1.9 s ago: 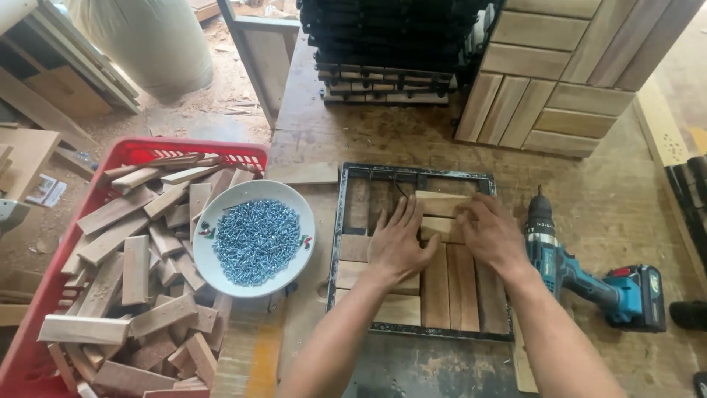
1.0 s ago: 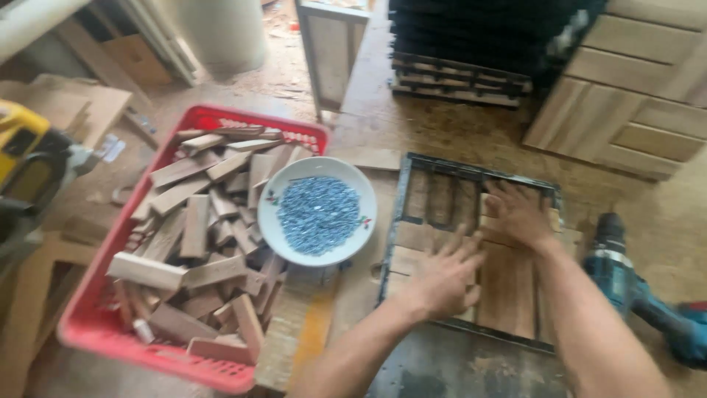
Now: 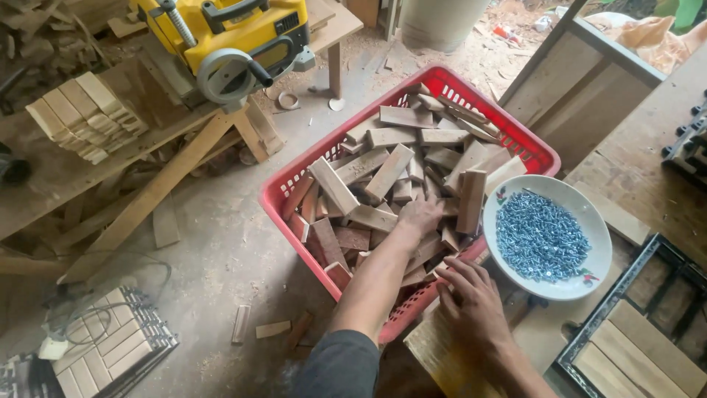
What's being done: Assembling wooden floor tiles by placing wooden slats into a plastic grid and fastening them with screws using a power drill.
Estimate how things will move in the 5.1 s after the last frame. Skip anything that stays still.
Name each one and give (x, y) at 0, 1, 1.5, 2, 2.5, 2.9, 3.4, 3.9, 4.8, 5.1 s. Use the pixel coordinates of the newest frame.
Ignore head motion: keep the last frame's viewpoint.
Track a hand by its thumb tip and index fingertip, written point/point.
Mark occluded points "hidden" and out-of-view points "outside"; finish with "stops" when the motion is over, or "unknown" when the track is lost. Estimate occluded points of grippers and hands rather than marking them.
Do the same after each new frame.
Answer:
tan wooden slat: hidden (411, 259) (577, 309) outside outside outside outside stops
tan wooden slat: hidden (388, 254) (425, 270) (688, 353) (691, 361) (689, 360) (681, 304) outside (692, 321) (694, 323)
left hand: (430, 205)/(438, 204) (400, 307)/(397, 259) (410, 268)/(429, 276) (667, 370)/(694, 358) (684, 379)/(689, 356) (683, 378)/(688, 355) (689, 335)/(687, 295) outside outside outside
right hand: (438, 288)/(435, 269) (396, 288)/(423, 243) (612, 313)/(570, 281) outside outside outside outside stops

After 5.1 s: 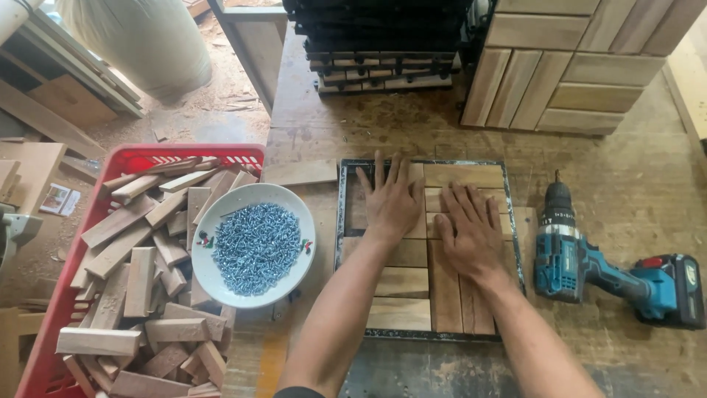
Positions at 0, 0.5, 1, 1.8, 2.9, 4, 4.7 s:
streaked wooden slat: hidden hidden hidden hidden hidden (125, 364) (238, 351)
brown wooden slat: hidden hidden hidden hidden hidden (140, 355) (139, 385)
left hand: (422, 178)/(406, 160) (437, 185)/(418, 157) (437, 185)/(426, 158) (425, 325)/(430, 296) (186, 275)/(153, 281) (127, 376)/(147, 336) (110, 386)/(157, 364)
right hand: (436, 213)/(443, 190) (434, 220)/(442, 195) (435, 219)/(442, 195) (440, 218)/(450, 193) (293, 360)/(284, 323) (290, 360)/(282, 322) (246, 355)/(229, 347)

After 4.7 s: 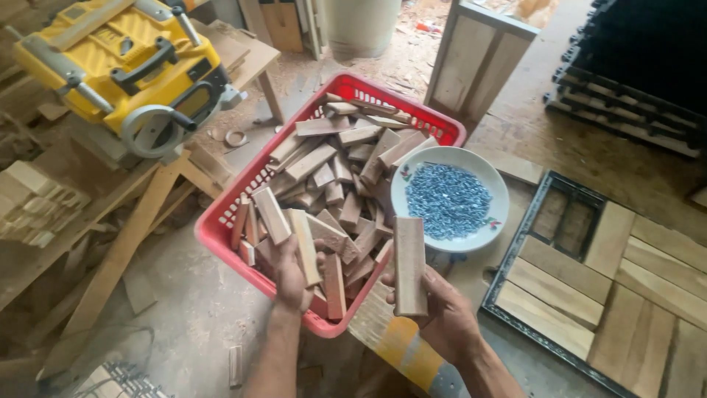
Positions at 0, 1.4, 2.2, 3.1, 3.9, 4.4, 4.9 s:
streaked wooden slat: (410, 265) (584, 216) (579, 221) stops
brown wooden slat: (305, 248) (338, 260) (488, 271) (516, 295) (553, 207) (552, 202) (567, 205)
left hand: (290, 236)/(321, 241) (351, 254)/(335, 243) (479, 282)/(470, 255) (520, 297)/(493, 274) (580, 216)/(558, 187) (574, 206)/(568, 184) (627, 253)/(594, 186)
right hand: (428, 270)/(400, 259) (552, 214)/(576, 197) (514, 320)/(507, 294) (540, 343)/(542, 342) (581, 368)/(565, 370) (575, 362)/(560, 367) (579, 360)/(564, 369)

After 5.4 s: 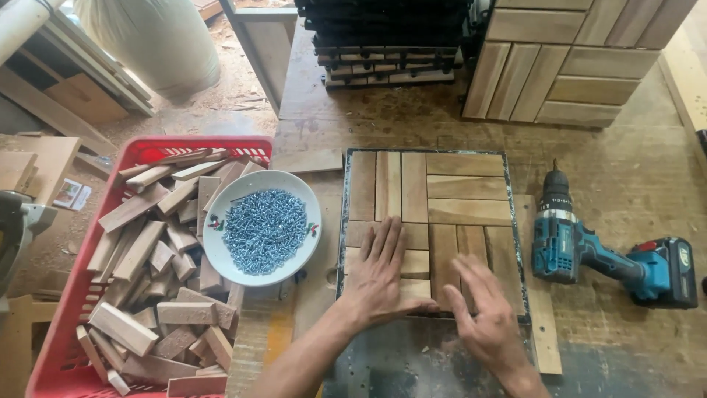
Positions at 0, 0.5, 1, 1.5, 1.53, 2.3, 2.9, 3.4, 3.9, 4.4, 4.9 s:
black plastic grid: hidden hidden hidden outside outside outside outside outside outside outside (505, 1)
left hand: (434, 307)/(405, 228) (410, 246)/(385, 199) (417, 237)/(380, 193) (445, 310)/(426, 237) (447, 311)/(426, 237) (370, 2)/outside outside outside outside outside (259, 64)/(275, 61)
right hand: (449, 293)/(454, 259) (423, 238)/(435, 203) (448, 204)/(470, 182) (432, 277)/(444, 240) (435, 265)/(447, 230) outside outside outside outside outside (566, 191)/(568, 169)

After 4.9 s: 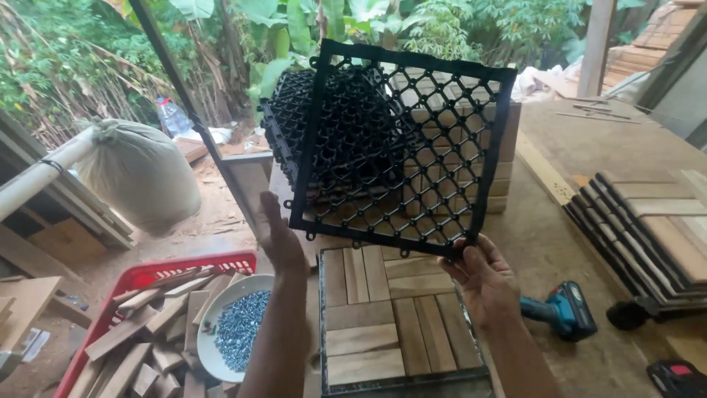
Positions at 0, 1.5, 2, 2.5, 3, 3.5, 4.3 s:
black plastic grid: (400, 149) (392, 304) stops
left hand: (265, 198)/(268, 194) (327, 330)/(325, 334) (325, 333)/(325, 336) (327, 333)/(327, 338) (324, 331)/(328, 339) (329, 309)/(324, 311) (388, 256)/(377, 236)
right hand: (472, 251)/(470, 237) (473, 355)/(477, 343) (473, 354)/(479, 341) (383, 335)/(387, 307) (378, 337)/(378, 307) (377, 335)/(376, 308) (383, 340)/(380, 309)

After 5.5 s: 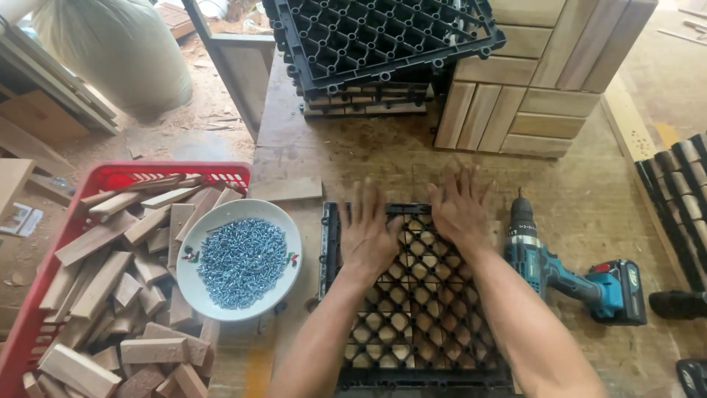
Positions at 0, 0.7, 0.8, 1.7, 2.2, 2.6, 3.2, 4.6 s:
teal cordless drill: (561, 277) (561, 277) (561, 277) (561, 277) (561, 277) (561, 277) (561, 277) (493, 325)
left hand: (402, 214)/(384, 187) (353, 220)/(338, 213) (368, 217)/(343, 217) (407, 236)/(342, 206) (412, 237)/(339, 208) (411, 232)/(339, 206) (404, 230)/(354, 205) (326, 258)/(336, 258)
right hand: (431, 185)/(454, 163) (422, 186)/(441, 172) (421, 186)/(441, 172) (355, 163)/(362, 149) (433, 167)/(450, 147) (425, 266)/(444, 226) (429, 271)/(446, 232) (460, 332)/(475, 340)

